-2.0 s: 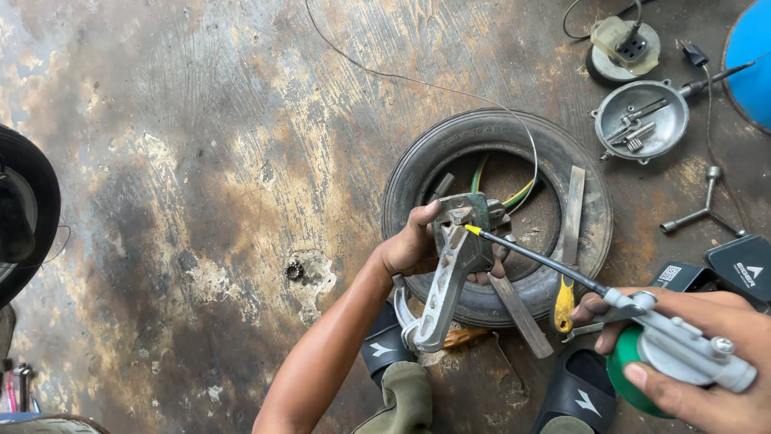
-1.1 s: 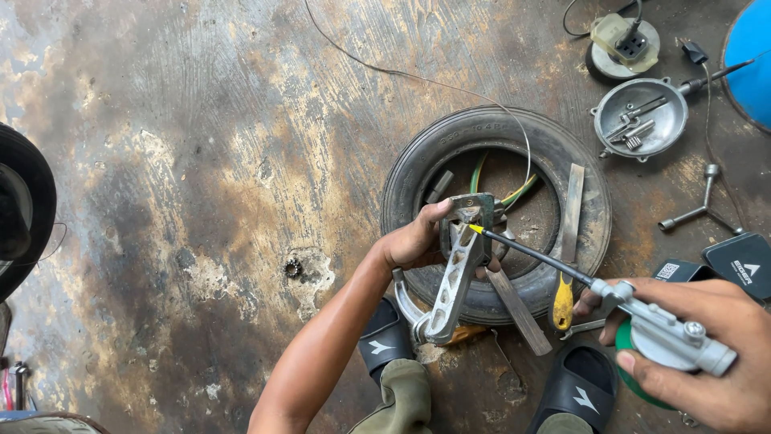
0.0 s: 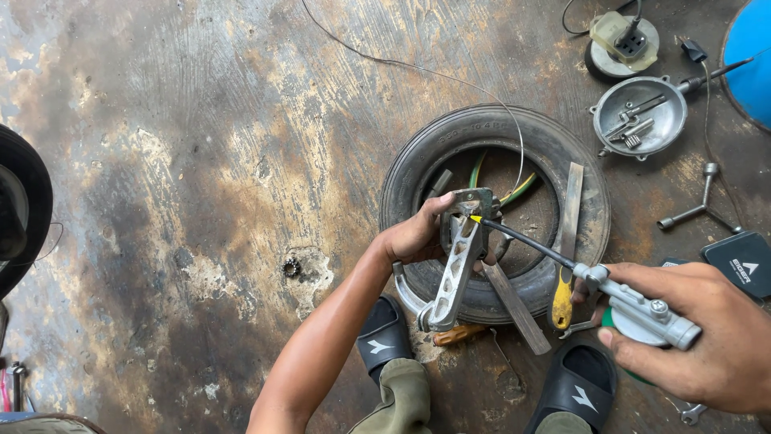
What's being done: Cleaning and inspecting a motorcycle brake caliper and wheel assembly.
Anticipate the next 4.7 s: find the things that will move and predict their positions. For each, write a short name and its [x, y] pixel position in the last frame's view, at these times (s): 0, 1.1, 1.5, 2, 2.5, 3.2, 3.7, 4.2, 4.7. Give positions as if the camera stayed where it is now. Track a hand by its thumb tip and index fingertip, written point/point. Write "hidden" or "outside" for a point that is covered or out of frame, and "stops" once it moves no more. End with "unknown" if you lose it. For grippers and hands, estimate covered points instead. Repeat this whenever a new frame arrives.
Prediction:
green pump oil can with yellow-tipped spout: [638, 323] [655, 333] [620, 326] [605, 335] [582, 342] [595, 335] [598, 330] [602, 327] [615, 344]
metal lever and bracket assembly with cable: [464, 241] [471, 236] [468, 222] [470, 221] [481, 227] stops
left hand: [447, 191]/[490, 223] [450, 195]/[482, 226] [441, 186]/[479, 213] [445, 187]/[474, 206] [470, 196]/[458, 206] [475, 197]/[457, 211] stops
right hand: [619, 345]/[594, 282] [629, 339]/[610, 274] [596, 332]/[590, 275] [582, 345]/[572, 286] [556, 356]/[558, 290] [570, 352]/[564, 291] [579, 351]/[572, 291] [579, 349]/[574, 288] [594, 360]/[581, 297]

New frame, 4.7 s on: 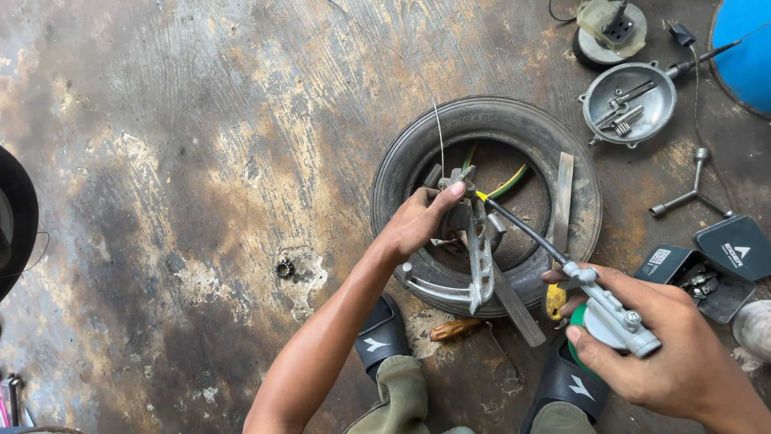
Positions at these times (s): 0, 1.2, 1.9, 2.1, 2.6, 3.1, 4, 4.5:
green pump oil can with yellow-tipped spout: [602, 325] [646, 215] [639, 218] stops
metal lever and bracket assembly with cable: [470, 219] [470, 210] [474, 206] [472, 204] [472, 212] [475, 214] [471, 211] [468, 213]
left hand: [459, 189]/[441, 203] [476, 206]/[423, 180] [481, 200]/[438, 175] [470, 201]/[436, 174] [451, 216]/[456, 180] [438, 187]/[436, 204] [430, 185]/[431, 201] [429, 186]/[431, 203]
right hand: [583, 342]/[568, 281] [628, 210]/[653, 203] [631, 225]/[683, 194] [511, 262]/[535, 218] [503, 258]/[513, 236] [508, 263]/[517, 250] [504, 258]/[507, 241] [498, 259]/[500, 242]

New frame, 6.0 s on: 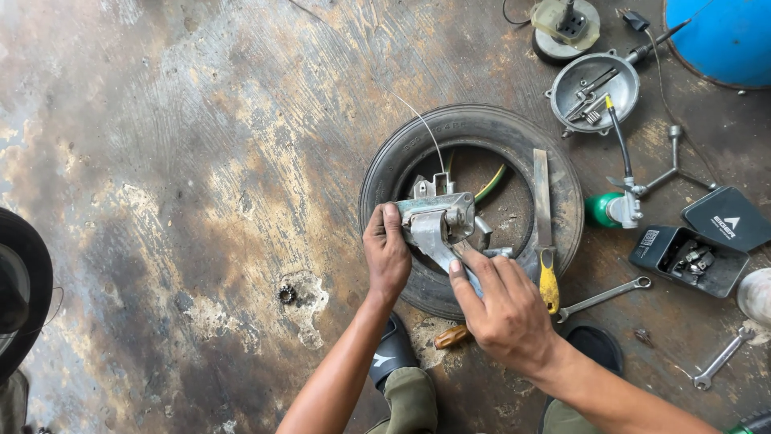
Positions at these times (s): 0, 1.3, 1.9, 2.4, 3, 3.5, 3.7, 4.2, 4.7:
green pump oil can with yellow-tipped spout: [614, 209] [617, 212] [634, 229] [601, 306] [585, 337] [576, 336] [571, 337] [548, 345] [546, 345]
left hand: [391, 207]/[405, 226] [449, 246]/[409, 211] [450, 245]/[409, 211] [455, 245]/[408, 208] stops
right hand: [462, 280]/[458, 261] [608, 229]/[643, 207] [601, 226]/[653, 204] [575, 340]/[603, 255] [559, 374]/[565, 285] [554, 372]/[558, 281] [547, 371]/[551, 283] [526, 373]/[527, 289] [525, 370]/[530, 291]

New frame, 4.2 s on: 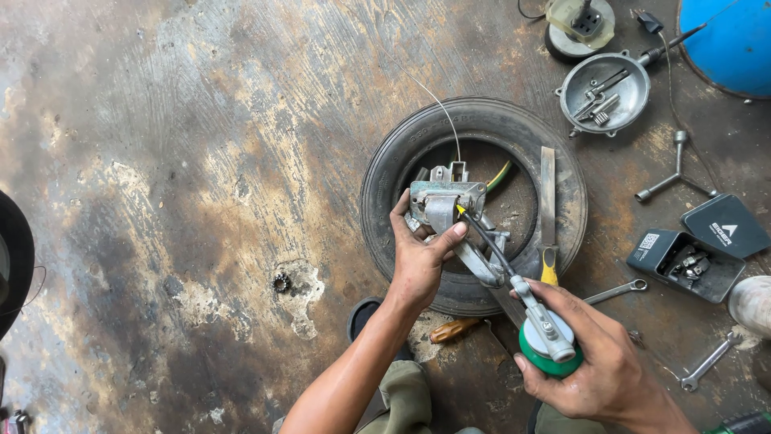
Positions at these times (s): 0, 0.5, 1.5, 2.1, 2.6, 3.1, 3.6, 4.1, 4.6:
green pump oil can with yellow-tipped spout: [549, 339] [547, 338] [546, 337] [547, 337] [548, 334] [593, 314] [657, 234] [617, 214] [631, 214]
metal lever and bracket assembly with cable: [445, 213] [443, 214] [443, 214] [444, 214] [444, 213] [443, 212] [400, 190] [412, 193] [434, 199]
left hand: [459, 232]/[408, 194] [458, 231]/[406, 194] [457, 233]/[409, 195] [458, 233]/[408, 195] [457, 233]/[408, 195] [458, 233]/[402, 192] [406, 214]/[360, 163] [416, 219]/[373, 165] [448, 228]/[387, 174]
right hand: [526, 365]/[532, 282] [525, 362]/[534, 284] [526, 361]/[531, 282] [526, 361]/[530, 282] [525, 360]/[534, 282] [559, 344]/[590, 265] [616, 242]/[658, 199] [593, 220]/[633, 191] [622, 233]/[677, 200]

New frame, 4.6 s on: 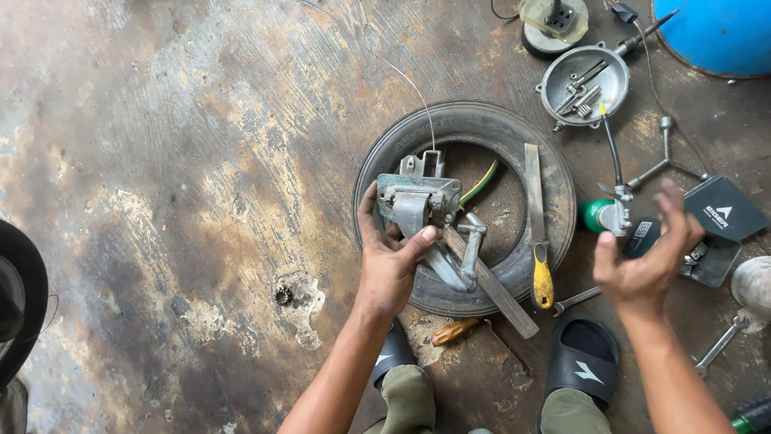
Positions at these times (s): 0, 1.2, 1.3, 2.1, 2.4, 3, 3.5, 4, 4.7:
metal lever and bracket assembly with cable: [416, 207] [435, 219] [435, 218] [449, 240] [447, 233] [451, 244] [452, 237] stops
left hand: [431, 236]/[369, 186] [419, 237]/[391, 202] [420, 236]/[391, 200] [415, 197]/[423, 201] [410, 199]/[413, 200] [411, 204]/[422, 212] [408, 202]/[409, 211] [407, 204]/[413, 214] [407, 202]/[415, 214]
right hand: [610, 227]/[661, 190] [484, 292]/[488, 268] [484, 289]/[491, 265] [537, 278]/[511, 242] [524, 272]/[518, 223] [514, 261]/[520, 224] [503, 263]/[521, 229] [509, 260]/[525, 224] [518, 229]/[539, 205]

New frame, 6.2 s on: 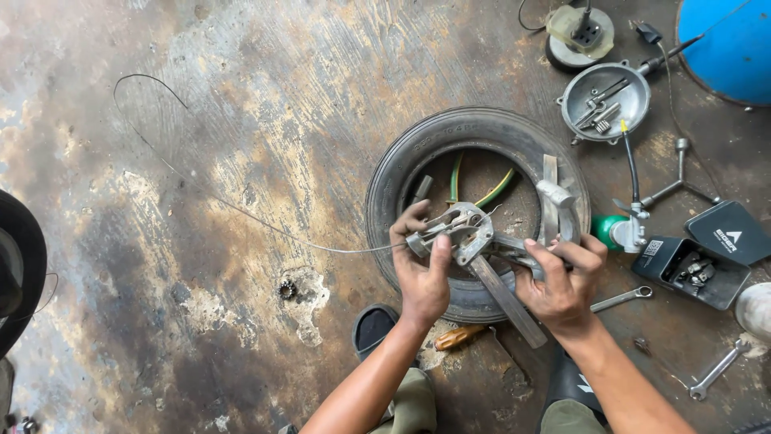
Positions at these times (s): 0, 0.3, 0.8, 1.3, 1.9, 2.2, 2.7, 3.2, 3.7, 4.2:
left hand: [445, 236]/[428, 231] [445, 233]/[431, 214] [455, 251]/[429, 199] [471, 286]/[439, 228] [480, 292]/[448, 237] [484, 291]/[449, 233] [485, 282]/[443, 230] [485, 283]/[441, 230] [482, 266]/[436, 220] [480, 266]/[437, 221]
right hand: [518, 250]/[529, 243] [520, 251]/[528, 250] [511, 256]/[540, 226] [521, 271]/[529, 241] [510, 273]/[510, 265] [498, 275]/[502, 269] [485, 282]/[487, 260] [541, 293]/[551, 269] [553, 256]/[559, 225] [552, 265]/[545, 244]

